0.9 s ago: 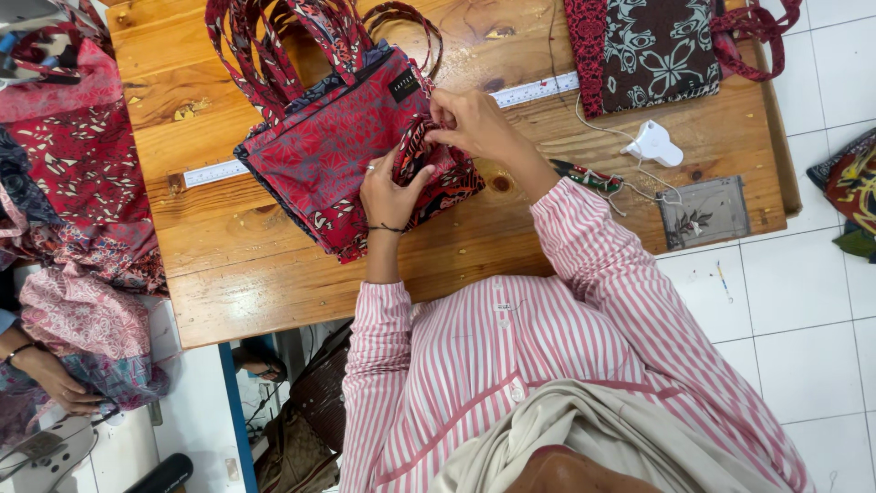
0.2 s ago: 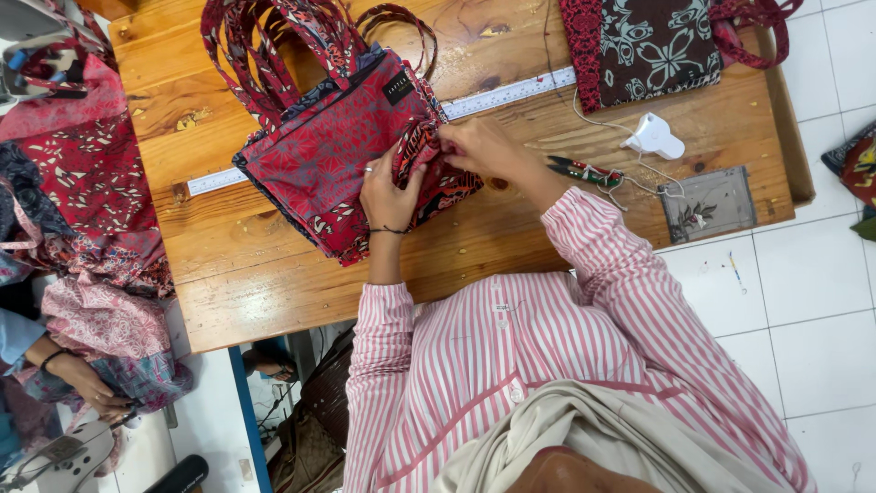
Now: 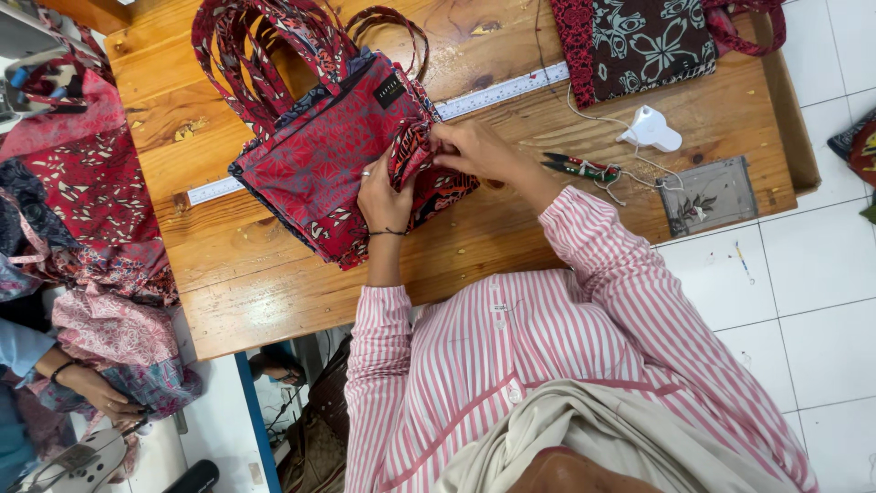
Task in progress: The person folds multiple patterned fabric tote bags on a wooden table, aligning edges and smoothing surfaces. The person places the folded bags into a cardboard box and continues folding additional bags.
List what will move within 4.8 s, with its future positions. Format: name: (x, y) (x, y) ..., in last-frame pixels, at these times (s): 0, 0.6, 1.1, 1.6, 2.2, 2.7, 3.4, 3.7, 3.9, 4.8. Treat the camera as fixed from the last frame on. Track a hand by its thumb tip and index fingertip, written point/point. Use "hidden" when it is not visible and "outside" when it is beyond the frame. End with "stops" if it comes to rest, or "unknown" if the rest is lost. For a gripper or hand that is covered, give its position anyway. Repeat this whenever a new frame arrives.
stack of red patterned tote bags: (342, 159) (336, 159) (332, 160) (334, 160) (346, 168) (345, 143) outside (802, 301) (731, 276) (703, 140)
left hand: (417, 173)/(395, 141) (417, 181)/(396, 139) (440, 203)/(396, 144) (420, 195)/(397, 145) (335, 224)/(279, 216) (299, 236)/(306, 197) (493, 109)/(460, 89) (517, 99)/(473, 84) (523, 92)/(475, 79) (475, 118)/(454, 117)
right hand: (443, 169)/(443, 146) (452, 181)/(454, 157) (461, 183)/(456, 163) (462, 185)/(450, 161) (435, 124)/(437, 116) (487, 114)/(463, 82) outside outside (847, 287)/(857, 288) outside

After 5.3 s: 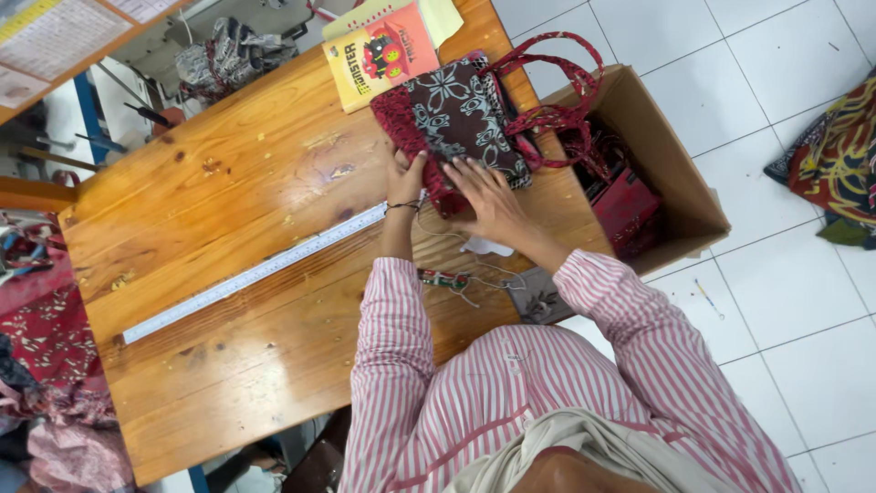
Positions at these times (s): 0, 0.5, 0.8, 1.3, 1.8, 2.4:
brown floral tote bag stack: (452, 130) (487, 53) (420, 128) (471, 29) outside (395, 49)
monster truck notebook with yellow envelope: (382, 58) (382, 58) (382, 58) (382, 58) (338, 15) (231, 261)
left hand: (420, 147)/(403, 129) (277, 273)/(255, 254) (238, 301)/(206, 291) (340, 130)/(362, 129) (346, 45)/(346, 34) (212, 310)/(214, 286)
right hand: (453, 214)/(452, 169) (479, 70)/(455, 51) (445, 214)/(427, 172) (531, 17)/(532, 20) (454, 54)/(436, 38) (296, 260)/(282, 239)

